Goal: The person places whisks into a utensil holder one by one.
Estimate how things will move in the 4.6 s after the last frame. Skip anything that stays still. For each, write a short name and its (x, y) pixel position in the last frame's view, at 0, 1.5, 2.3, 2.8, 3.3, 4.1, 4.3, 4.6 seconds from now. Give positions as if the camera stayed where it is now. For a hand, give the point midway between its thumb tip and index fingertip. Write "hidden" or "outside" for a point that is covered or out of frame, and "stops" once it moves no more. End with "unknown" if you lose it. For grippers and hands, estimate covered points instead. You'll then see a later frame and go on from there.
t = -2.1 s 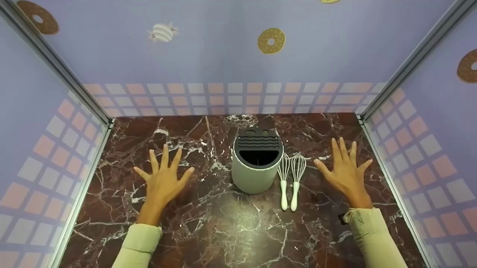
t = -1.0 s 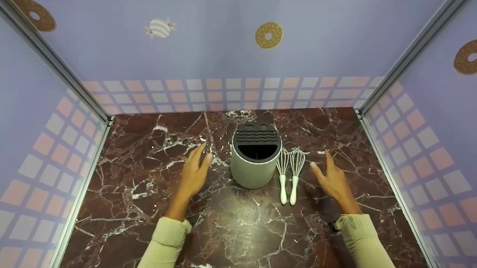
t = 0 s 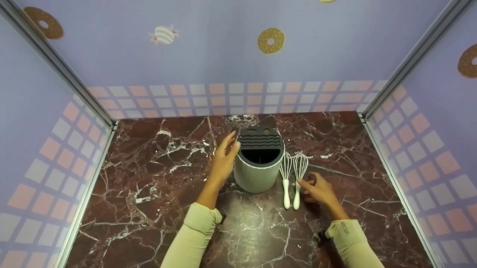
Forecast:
white wire whisk: (298, 182) (300, 181) (299, 176) (298, 167) (302, 154) (291, 133) (287, 133) (281, 137)
right hand: (300, 173) (296, 179) (296, 171) (296, 163) (298, 151) (289, 129) (286, 128) (279, 132)

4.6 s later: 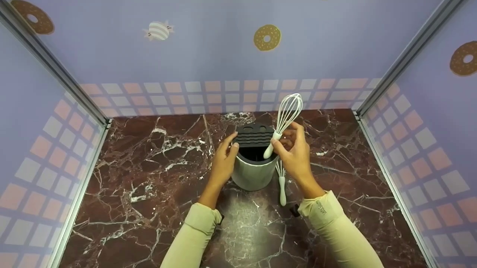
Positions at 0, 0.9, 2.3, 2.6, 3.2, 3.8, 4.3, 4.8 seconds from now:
white wire whisk: (277, 135) (272, 144) (261, 157) stops
right hand: (276, 129) (273, 135) (277, 134) (285, 135) (296, 140) (293, 152) (289, 160) (284, 167)

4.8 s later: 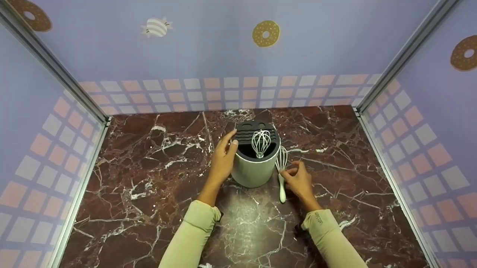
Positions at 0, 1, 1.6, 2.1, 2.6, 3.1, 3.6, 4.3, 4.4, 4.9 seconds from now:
white wire whisk: (281, 175) (281, 175) (282, 174) (283, 171) (284, 165) (284, 159) (280, 157) (263, 150) (261, 150) (257, 142)
right hand: (283, 163) (277, 173) (278, 173) (278, 169) (279, 164) (278, 158) (274, 156) (257, 148) (255, 147) (252, 140)

